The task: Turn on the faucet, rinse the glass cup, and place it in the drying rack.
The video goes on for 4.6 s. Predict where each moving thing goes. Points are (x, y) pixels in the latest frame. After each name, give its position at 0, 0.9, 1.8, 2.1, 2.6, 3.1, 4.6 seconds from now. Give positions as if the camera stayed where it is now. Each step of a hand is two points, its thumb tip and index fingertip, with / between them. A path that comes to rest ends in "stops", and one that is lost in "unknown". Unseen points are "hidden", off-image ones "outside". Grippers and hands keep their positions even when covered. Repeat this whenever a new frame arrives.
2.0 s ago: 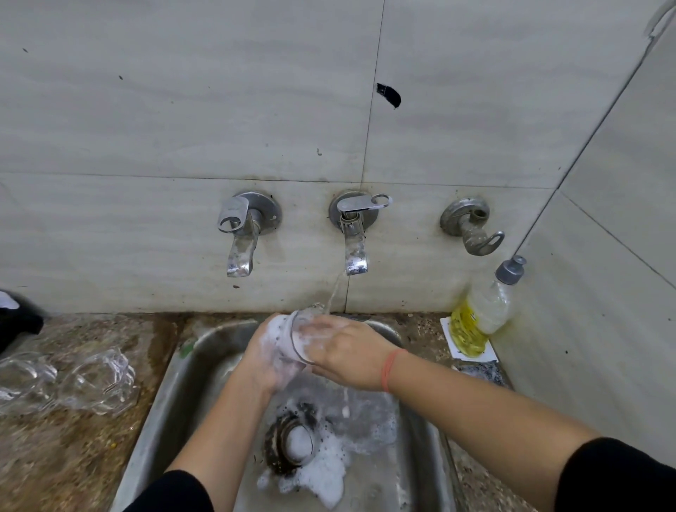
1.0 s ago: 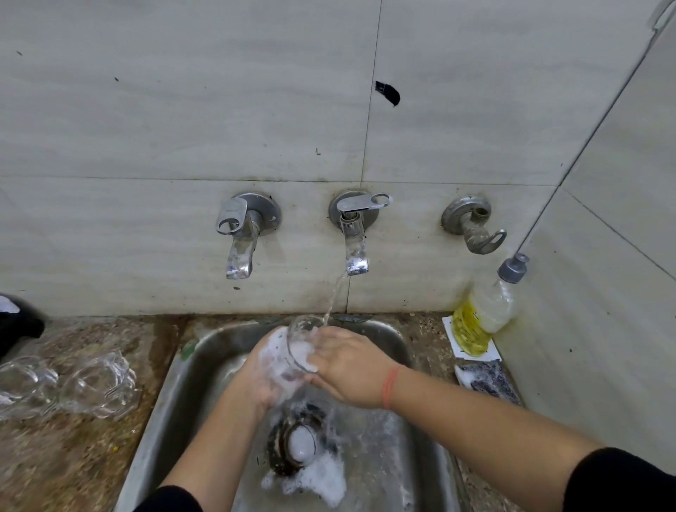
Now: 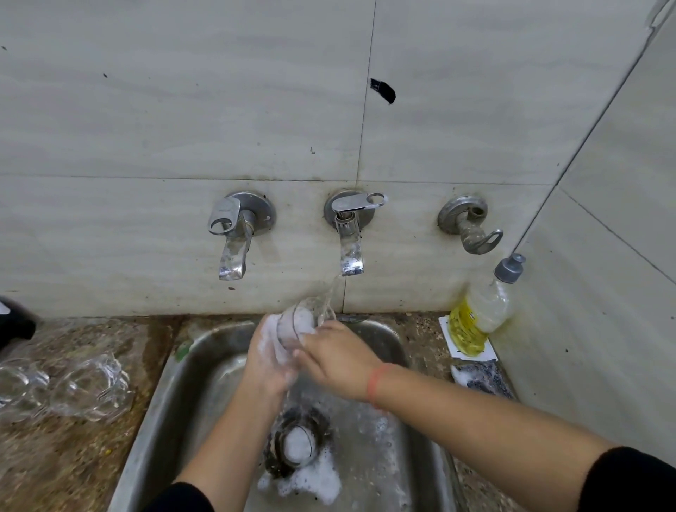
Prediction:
clear glass cup with handle: (299, 327) (292, 346) (303, 347) (301, 342) (300, 346) (300, 347) (303, 323)
left hand: (290, 318)/(300, 321) (288, 337)/(301, 328) (293, 336)/(293, 335) (291, 331)/(295, 329) (299, 328)/(305, 332) (298, 326)/(308, 330) (298, 312)/(308, 315)
right hand: (294, 348)/(295, 356) (329, 271)/(314, 295) (368, 275)/(339, 288) (348, 273)/(328, 287) (313, 366)/(319, 354) (318, 367)/(316, 357) (302, 349)/(301, 348)

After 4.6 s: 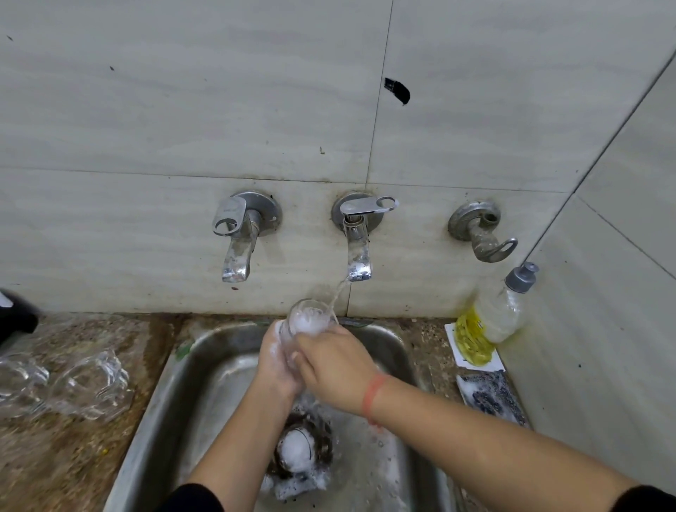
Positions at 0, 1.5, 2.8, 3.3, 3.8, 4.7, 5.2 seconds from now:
clear glass cup with handle: (306, 327) (303, 342) (302, 339) (367, 345) (348, 341) (324, 344) (345, 345)
right hand: (304, 354)/(304, 353) (329, 358)/(322, 354) (316, 352)/(321, 358) (373, 316)/(372, 324) (365, 338)/(363, 338) (345, 336)/(338, 332) (371, 332)/(360, 330)

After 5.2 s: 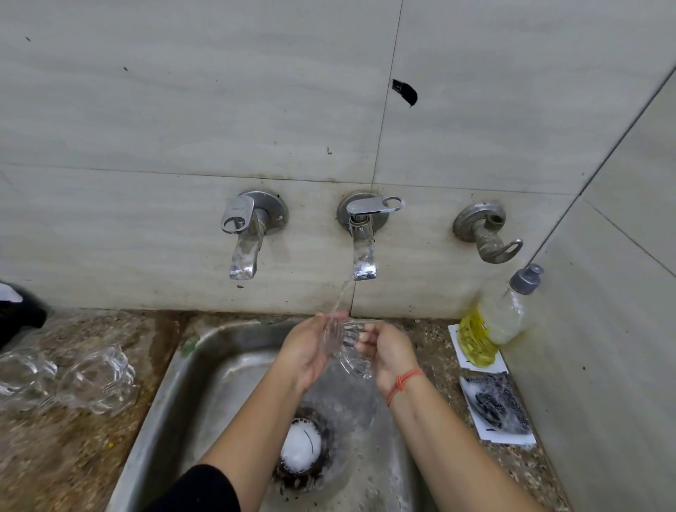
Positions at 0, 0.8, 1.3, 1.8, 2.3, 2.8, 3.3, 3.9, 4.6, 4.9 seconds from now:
clear glass cup with handle: (349, 344) (379, 346) (338, 340) (345, 346) (352, 332) (318, 328) (295, 334) (303, 338) (309, 320) (318, 315)
left hand: (324, 315)/(347, 319) (339, 322)/(349, 320) (332, 311)/(336, 308) (336, 324)/(347, 330) (349, 312)/(359, 304) (324, 320)/(322, 311) (292, 324)/(295, 323) (300, 322)/(320, 330) (307, 308)/(324, 316) (308, 303)/(323, 309)
right hand: (375, 332)/(364, 330) (406, 334)/(395, 335) (357, 322)/(340, 316) (367, 328)/(349, 330) (375, 325)/(372, 322) (345, 302)/(318, 311) (322, 275)/(321, 287) (316, 360)/(315, 353) (306, 349)/(309, 347) (309, 323)/(308, 329)

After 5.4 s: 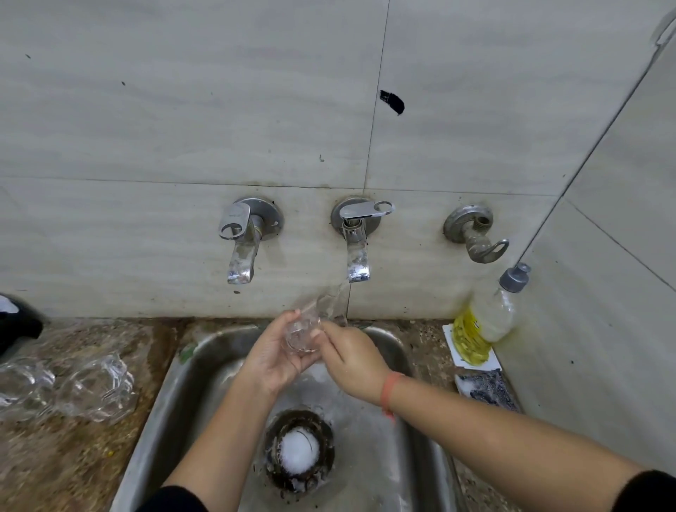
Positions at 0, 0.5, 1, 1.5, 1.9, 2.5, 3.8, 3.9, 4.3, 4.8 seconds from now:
clear glass cup with handle: (313, 325) (308, 331) (310, 342) (307, 344) (310, 345) (333, 345) (319, 340) (332, 333) (362, 335) (338, 334)
left hand: (305, 313)/(318, 316) (305, 310)/(320, 315) (305, 316)/(329, 331) (305, 328)/(318, 334) (305, 338)/(317, 341) (343, 323)/(354, 338) (316, 324)/(333, 331) (318, 325)/(337, 328) (339, 326)/(351, 308) (342, 342)/(333, 313)
right hand: (309, 340)/(310, 346) (311, 365)/(306, 353) (321, 371)/(315, 361) (300, 370)/(304, 356) (308, 370)/(300, 359) (355, 320)/(348, 336) (327, 312)/(320, 324) (341, 311)/(332, 321) (381, 317)/(368, 320) (362, 315)/(347, 318)

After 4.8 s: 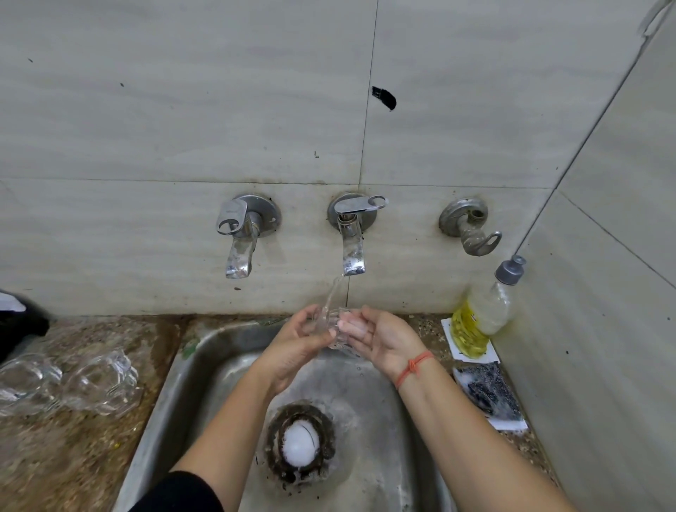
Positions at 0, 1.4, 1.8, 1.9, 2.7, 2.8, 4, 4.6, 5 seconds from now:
clear glass cup with handle: (337, 328) (305, 335) (303, 332) (301, 327) (300, 331) (302, 332) (336, 316) (315, 314) (294, 327)
chrome faucet lever handle: (360, 204) (360, 204) (360, 204) (360, 204) (360, 204) (360, 204) (360, 204) (360, 208) (344, 218)
left hand: (341, 336)/(331, 308) (296, 317)/(315, 337) (309, 330)/(318, 323) (302, 322)/(313, 325) (297, 315)/(323, 333) (299, 319)/(318, 322) (332, 301)/(337, 299) (322, 313)/(322, 308) (308, 330)/(297, 313)
right hand: (360, 309)/(345, 313) (317, 346)/(310, 350) (312, 337)/(304, 341) (308, 350)/(300, 347) (315, 346)/(315, 344) (309, 341)/(309, 339) (372, 285)/(376, 315) (375, 205)/(379, 211) (353, 225)/(353, 237)

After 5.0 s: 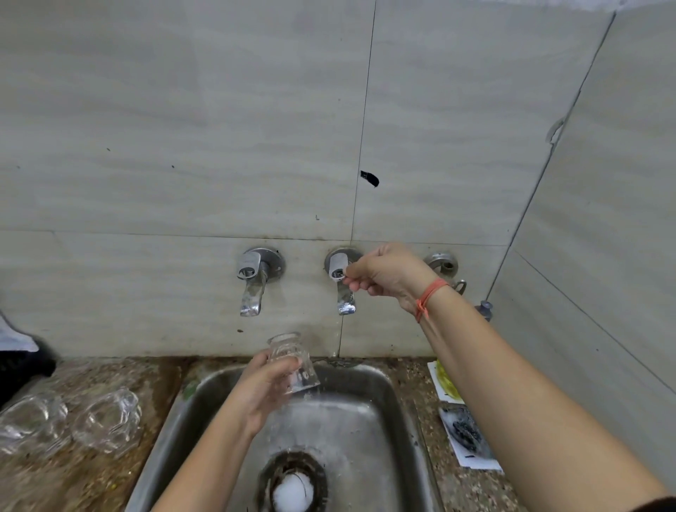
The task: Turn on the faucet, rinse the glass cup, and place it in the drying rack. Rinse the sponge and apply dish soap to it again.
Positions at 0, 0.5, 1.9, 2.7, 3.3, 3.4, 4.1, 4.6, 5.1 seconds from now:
clear glass cup with handle: (293, 363) (284, 389) (241, 444) outside outside outside outside outside hidden
left hand: (306, 365)/(295, 351) (295, 407)/(286, 374) (124, 456)/(126, 449) outside outside outside outside outside (386, 427)/(398, 431)
right hand: (345, 273)/(346, 282) (350, 337)/(356, 343) (231, 434)/(250, 388) outside outside outside outside outside (418, 423)/(413, 411)

